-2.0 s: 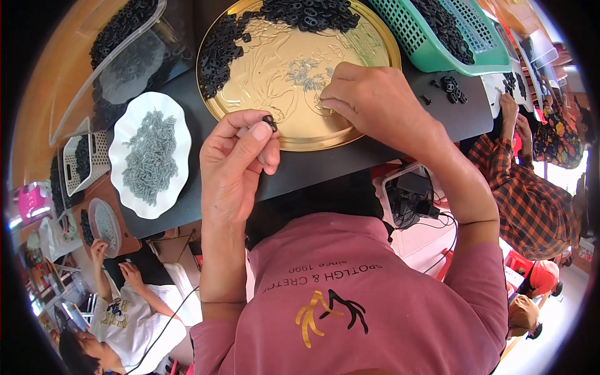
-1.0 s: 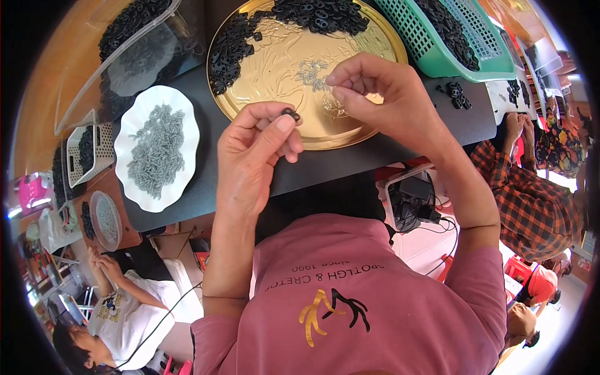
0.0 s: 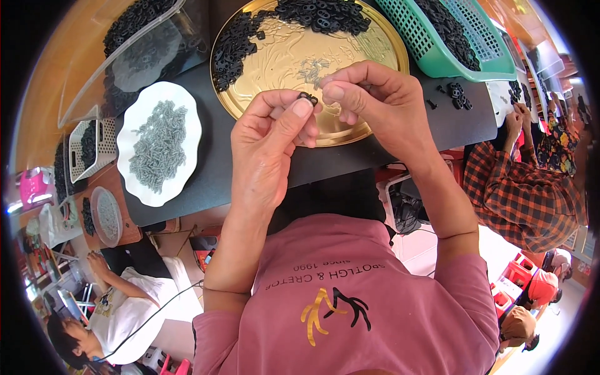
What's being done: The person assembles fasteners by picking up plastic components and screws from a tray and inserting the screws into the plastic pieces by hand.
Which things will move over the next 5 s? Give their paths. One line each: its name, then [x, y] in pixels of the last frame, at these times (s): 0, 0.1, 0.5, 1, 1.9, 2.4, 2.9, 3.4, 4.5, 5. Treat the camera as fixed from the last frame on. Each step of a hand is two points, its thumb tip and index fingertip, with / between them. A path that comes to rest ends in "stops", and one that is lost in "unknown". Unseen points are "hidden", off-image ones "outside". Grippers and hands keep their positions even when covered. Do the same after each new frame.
small black plastic fastener insert: [308, 98] [310, 101] [313, 105] [312, 106] [307, 101] [308, 106] [311, 111] [296, 108] [283, 106] [286, 106]
tiny silver metal spring: [320, 85] [320, 87] [320, 95] [320, 97] [313, 99] [314, 105] hidden hidden hidden hidden
left hand: [300, 106]/[302, 96] [302, 104]/[303, 96] [306, 110]/[305, 102] [310, 111]/[306, 104] [304, 107]/[303, 102] [303, 110]/[305, 104] [310, 115]/[310, 113] [293, 113]/[294, 111] [278, 110]/[280, 105] [280, 110]/[282, 105]
right hand: [332, 92]/[326, 88] [330, 93]/[325, 90] [323, 95]/[324, 95] [322, 96]/[328, 95] [319, 97]/[324, 97] [325, 106]/[326, 101] [323, 111]/[328, 112] [322, 91]/[325, 89] [351, 28]/[348, 24] [329, 29]/[334, 22]

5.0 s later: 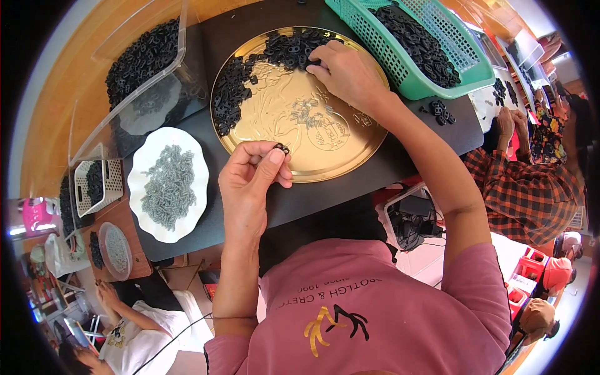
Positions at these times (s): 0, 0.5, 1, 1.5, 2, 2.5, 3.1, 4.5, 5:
small black plastic fastener insert: [281, 148] [284, 148] [280, 147] [276, 147] [281, 142] [289, 150] [271, 138] [300, 150] [300, 147]
black oval plastic fastener housing: hidden hidden hidden hidden [295, 100] [301, 120] [281, 159] [310, 136] [305, 138]
left hand: [277, 153]/[278, 147] [279, 151]/[281, 146] [275, 151]/[276, 145] [270, 152]/[272, 146] [278, 146]/[279, 137] [284, 155]/[282, 146] [265, 143]/[274, 135] [294, 153]/[295, 148] [295, 150]/[296, 146]
right hand: [313, 68]/[317, 59] [325, 53]/[330, 51] [307, 86]/[304, 80] [308, 88]/[311, 84] [303, 100]/[297, 95] [316, 126]/[309, 116] [321, 137]/[311, 123] [322, 140]/[314, 128] [317, 143]/[310, 131]

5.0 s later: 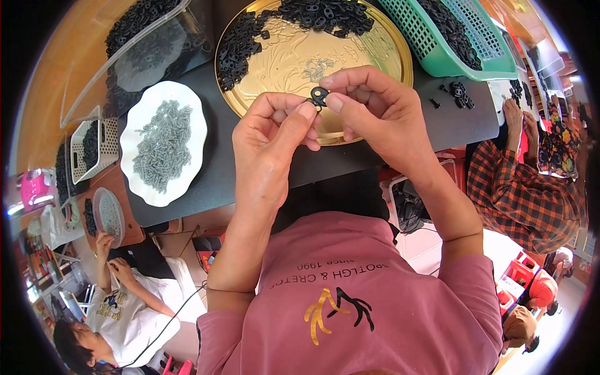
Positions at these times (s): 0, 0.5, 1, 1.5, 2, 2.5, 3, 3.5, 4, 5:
small black plastic fastener insert: [313, 105] [317, 107] [320, 120] [314, 130] [306, 135] [297, 130] [299, 138] hidden hidden hidden
black oval plastic fastener housing: [320, 96] [317, 98] [319, 110] [311, 121] [304, 130] [295, 124] [298, 130] hidden hidden hidden
left hand: [307, 107]/[308, 104] [306, 106]/[309, 107] [323, 125]/[316, 98] [330, 135]/[313, 114] [323, 142]/[304, 124] [310, 132]/[292, 119] [318, 144]/[300, 117] [310, 130]/[306, 118] [318, 127]/[312, 125] [317, 125]/[311, 123]
right hand: [333, 101]/[325, 88] [332, 104]/[324, 92] [333, 108]/[322, 89] [321, 110]/[328, 132] [314, 121]/[319, 142] [305, 110]/[309, 135] [314, 123]/[311, 145] [479, 28]/[469, 24] [364, 39]/[362, 34] [332, 33]/[332, 30]

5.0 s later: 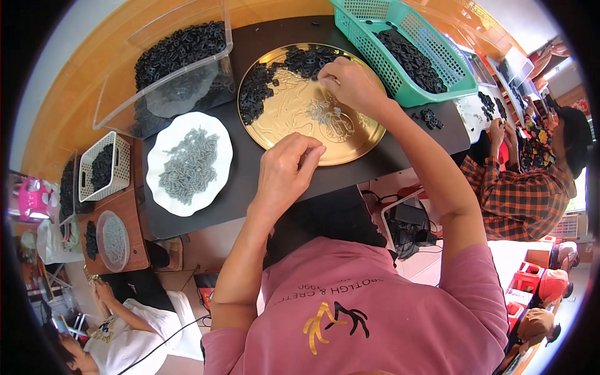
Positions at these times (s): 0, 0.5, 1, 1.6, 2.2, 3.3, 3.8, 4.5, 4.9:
small black plastic fastener insert: hidden hidden hidden [288, 86] [316, 143] [293, 141] [295, 140] [297, 134] [308, 134]
left hand: [319, 151]/[314, 150] [319, 153]/[317, 150] [321, 154]/[318, 150] [302, 143]/[299, 137] [310, 149]/[309, 140] [292, 147]/[290, 139] [294, 146]/[291, 138] [293, 135]/[295, 132] [304, 138]/[304, 135]
right hand: [326, 81]/[326, 78] [292, 61]/[291, 59] [280, 66]/[277, 63] [286, 81]/[284, 79] [322, 145]/[316, 138] [357, 122]/[356, 119] [347, 125]/[349, 122] [340, 112]/[334, 105] [322, 125]/[317, 124]

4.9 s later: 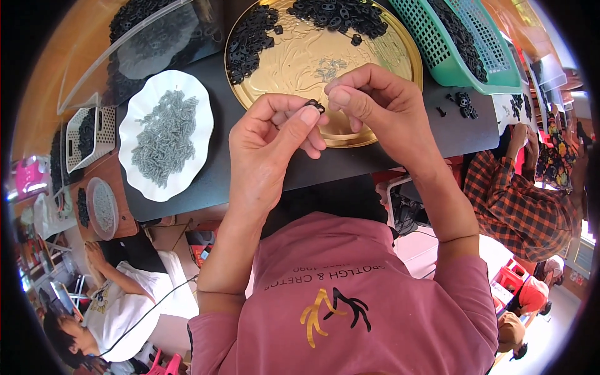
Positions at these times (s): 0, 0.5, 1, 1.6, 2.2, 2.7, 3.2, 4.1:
small black plastic fastener insert: [316, 106] [323, 107] [324, 112] [323, 100] [333, 115] [325, 101] [305, 94] [315, 115]
tiny silver metal spring: [326, 95] [329, 102] [329, 108] [345, 81] [337, 112] hidden hidden hidden
left hand: [309, 111]/[311, 106] [316, 113]/[316, 109] [320, 117]/[320, 116] [317, 102]/[320, 104] [328, 118]/[328, 118] [324, 106]/[322, 106] [302, 98]/[301, 98] [310, 117]/[313, 111]
right hand: [337, 97]/[330, 92] [336, 101]/[333, 100] [333, 107]/[337, 104] [351, 83]/[350, 85] [341, 110]/[347, 109] [337, 96]/[341, 101] [345, 28]/[342, 19] [347, 83]/[337, 67]

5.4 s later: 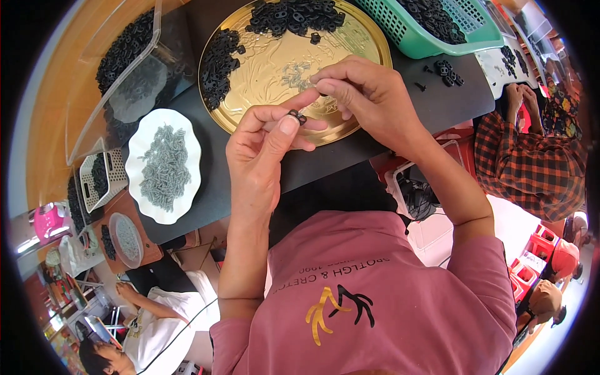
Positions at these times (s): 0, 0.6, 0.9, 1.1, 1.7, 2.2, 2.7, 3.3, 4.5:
small black plastic fastener insert: [297, 117] [306, 118] [304, 116] [303, 114] [298, 113] [292, 110] [288, 114] [290, 132] [284, 136]
black oval plastic fastener housing: [322, 91] [319, 101] [316, 102] [315, 101] [308, 101] [295, 102] [285, 107] [287, 123] [279, 129]
left hand: [287, 119]/[294, 113] [296, 119]/[300, 119] [297, 118]/[301, 118] [295, 115]/[299, 116] [289, 115]/[294, 116] [284, 113]/[291, 113] [283, 122]/[283, 117] [305, 140]/[284, 118] [301, 139]/[275, 110]
right hand: [326, 91]/[319, 81] [330, 98]/[322, 93] [326, 100]/[319, 93] [325, 100]/[319, 94] [319, 100]/[314, 93] [307, 103]/[302, 94] [300, 103]/[295, 94] [297, 107]/[303, 118] [288, 118]/[299, 134]

